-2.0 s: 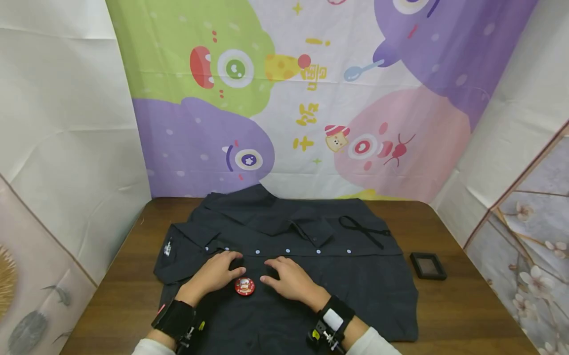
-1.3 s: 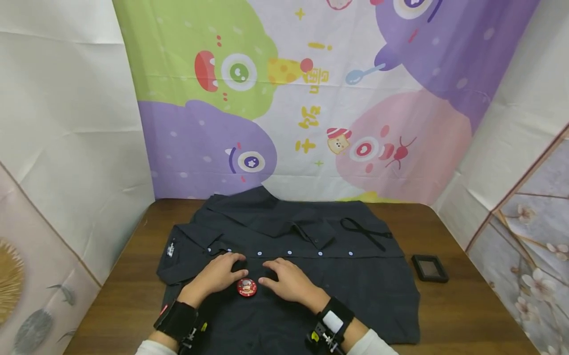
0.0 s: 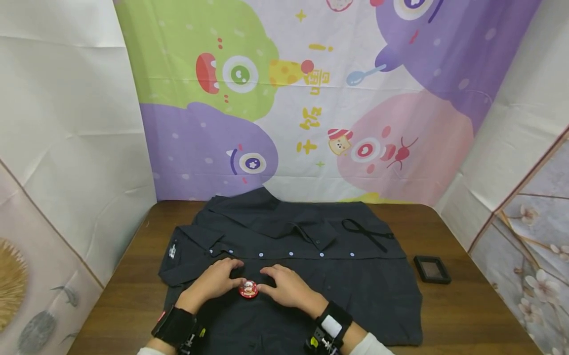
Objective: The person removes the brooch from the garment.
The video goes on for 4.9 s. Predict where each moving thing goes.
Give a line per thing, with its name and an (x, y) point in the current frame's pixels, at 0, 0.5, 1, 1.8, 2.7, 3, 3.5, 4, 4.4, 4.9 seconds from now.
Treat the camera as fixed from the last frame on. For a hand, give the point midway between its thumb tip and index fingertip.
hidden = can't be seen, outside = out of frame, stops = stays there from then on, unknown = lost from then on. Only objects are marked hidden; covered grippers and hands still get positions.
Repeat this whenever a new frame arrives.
left hand: (245, 270) (244, 276) (243, 281) (242, 284) stops
right hand: (257, 274) (257, 275) (259, 274) (255, 280) (251, 282) (250, 283) stops

